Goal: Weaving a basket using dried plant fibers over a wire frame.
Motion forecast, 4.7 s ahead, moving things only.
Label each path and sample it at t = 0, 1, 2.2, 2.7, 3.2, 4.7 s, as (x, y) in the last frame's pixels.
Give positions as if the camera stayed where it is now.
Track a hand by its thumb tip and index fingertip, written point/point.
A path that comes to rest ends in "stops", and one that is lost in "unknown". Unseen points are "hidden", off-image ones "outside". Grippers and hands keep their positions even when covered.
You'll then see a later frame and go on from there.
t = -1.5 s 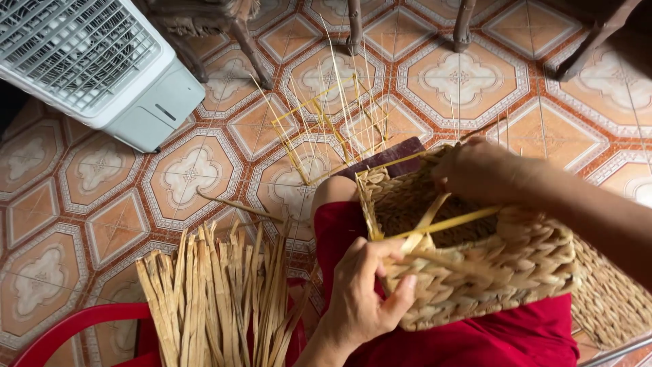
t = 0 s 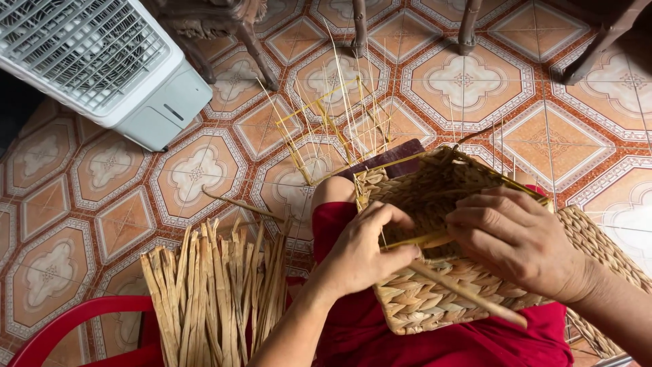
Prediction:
long dried fiber strand: (448, 194) (548, 218) hidden hidden (506, 243) (384, 232)
left hand: (417, 254)/(412, 242) (408, 245)/(398, 243) (396, 245)/(394, 244) (396, 244)/(394, 241) (371, 214)/(396, 211) (358, 218)/(360, 215)
right hand: (463, 244)/(452, 223) outside/(643, 241) unknown

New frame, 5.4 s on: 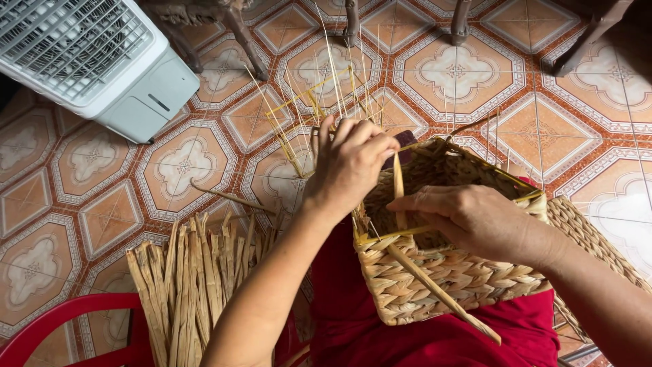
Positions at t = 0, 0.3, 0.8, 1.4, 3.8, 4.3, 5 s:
woven basket on yellow wire frame: (455, 229) (460, 231) (448, 234) (453, 237) (474, 258) (460, 273) (452, 275)
metal scissors: hidden hidden hidden hidden hidden (506, 317) (462, 276)
long dried fiber strand: (398, 183) (428, 168) (475, 192) (467, 187) (494, 251) stops
left hand: (394, 150)/(394, 148) (394, 183)/(393, 171) (410, 233)/(417, 231) (404, 234)/(411, 235) (372, 262)/(368, 246) (391, 272)/(388, 267) (354, 234)/(346, 210)
right hand: (419, 224)/(390, 206) (428, 216)/(412, 207) (466, 248)/(465, 231) (444, 259)/(447, 246) unknown

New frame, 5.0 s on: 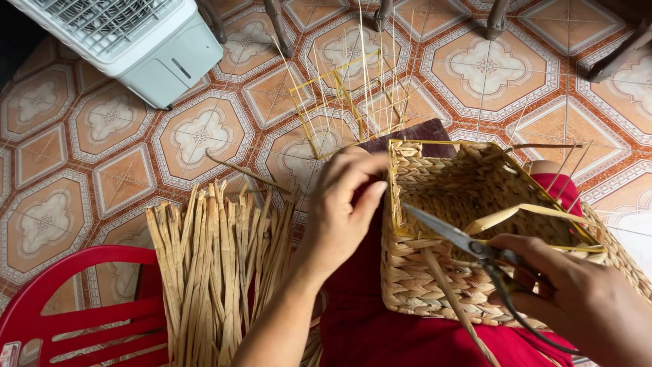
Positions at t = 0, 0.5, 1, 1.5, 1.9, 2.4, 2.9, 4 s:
woven basket on yellow wire frame: (484, 232) (487, 238) (496, 231) (490, 229) (498, 232) stops
metal scissors: (481, 250) (406, 305) (399, 272) (552, 262) (513, 289) (543, 296) (581, 316) (487, 330)
short dried fiber strand: (458, 309) (458, 309) (458, 309) (458, 309) (472, 285) (471, 302) (488, 300) (503, 261)
left hand: (389, 190)/(384, 166) (406, 232)/(423, 229) (415, 226)/(428, 228) (405, 243)/(407, 222) (431, 259)/(433, 242) (448, 283)/(460, 264) (488, 310)/(499, 293) (463, 259)/(459, 219)
right hand: (501, 298)/(504, 242) (438, 328)/(413, 272) (428, 307)/(422, 246) (532, 308)/(546, 256) (509, 326)/(521, 278) (554, 333)/(567, 282) (585, 348)/(603, 303) (517, 353)/(508, 316)

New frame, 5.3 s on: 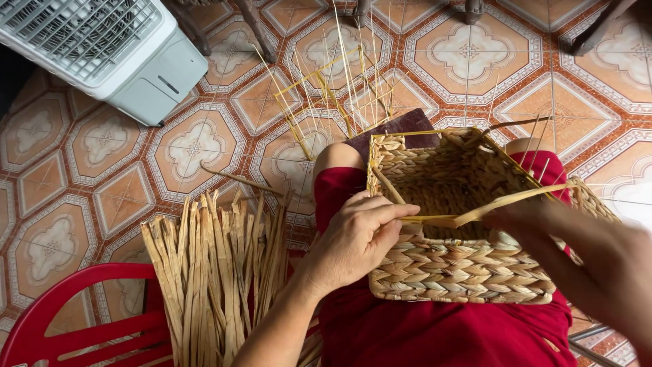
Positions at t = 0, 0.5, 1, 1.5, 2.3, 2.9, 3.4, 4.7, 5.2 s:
short dried fiber strand: (389, 190) (389, 185) hidden hidden hidden hidden (405, 230) (389, 222) hidden
left hand: (401, 221)/(414, 210) (400, 232)/(383, 228) (395, 242)/(404, 225) (397, 242)/(400, 234) (408, 246)/(394, 249) (405, 244)/(401, 234) (397, 246)/(391, 222) (382, 228)/(396, 227) (387, 218)/(398, 221)
right hand: (508, 236)/(496, 209) (400, 204)/(388, 201) (408, 206)/(398, 202) (407, 223)/(400, 228) (424, 253)/(416, 212) (430, 248)/(424, 213) (422, 239)/(418, 224) (432, 269)/(398, 231) (424, 264)/(394, 223)

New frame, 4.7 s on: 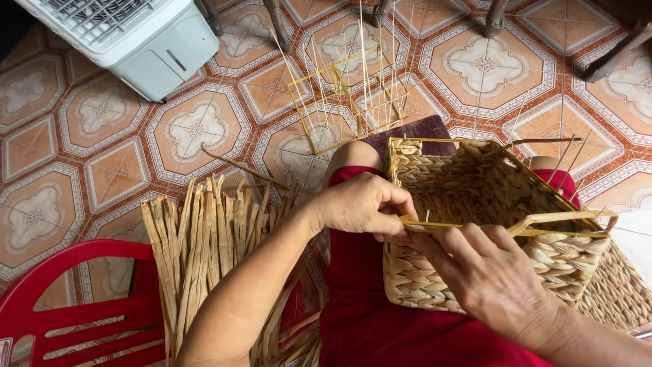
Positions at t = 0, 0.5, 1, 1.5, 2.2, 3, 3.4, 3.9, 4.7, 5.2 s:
woven basket on yellow wire frame: (491, 226) (489, 227) (489, 226) (478, 226) (488, 223) (464, 224) (479, 229) (476, 236) (478, 230) (488, 231)
long dried fiber strand: (540, 217) (540, 217) (540, 217) (576, 204) (487, 245) (468, 241) (538, 211) (549, 228) (532, 241) (545, 240)
left hand: (400, 225)/(413, 225) (403, 216)/(414, 220) (405, 224)/(412, 228) (379, 216)/(377, 207) (421, 237)/(427, 209) (418, 239)/(413, 237) (437, 232)/(421, 222) (456, 237)/(454, 224) (445, 269)/(443, 253) (442, 265)/(447, 253)
right hand: (448, 271)/(417, 230) (438, 265)/(411, 221) (425, 264)/(414, 234) (481, 238)/(478, 212) (522, 262)/(531, 252) (545, 341)/(499, 318) outside/(646, 202) outside/(629, 303) (470, 307)/(474, 263) (473, 296)/(473, 290)

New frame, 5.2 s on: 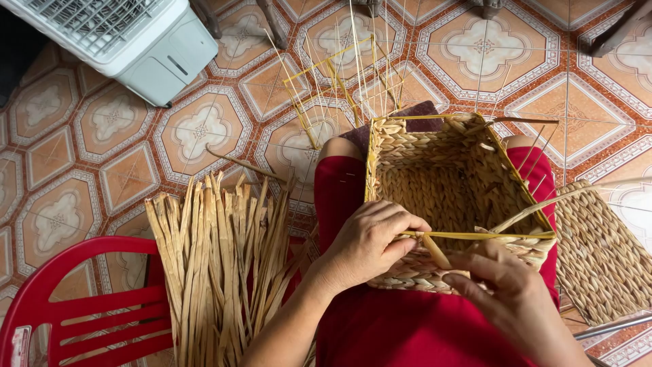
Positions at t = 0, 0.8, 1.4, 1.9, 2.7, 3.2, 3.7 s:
long dried fiber strand: (525, 213) (527, 175) (509, 181) (444, 174) (479, 188) (485, 205) hidden
left hand: (416, 242)/(419, 230) (432, 228)/(421, 226) (431, 223)/(425, 227) (422, 237)/(422, 211) (418, 236)/(426, 226) (424, 239)/(429, 225) (430, 243)/(436, 221)
right hand: (451, 271)/(453, 266) (544, 242)/(537, 207) (443, 230)/(434, 211) (461, 153)/(452, 136) (457, 261)/(451, 262) (477, 310)/(474, 294) unknown

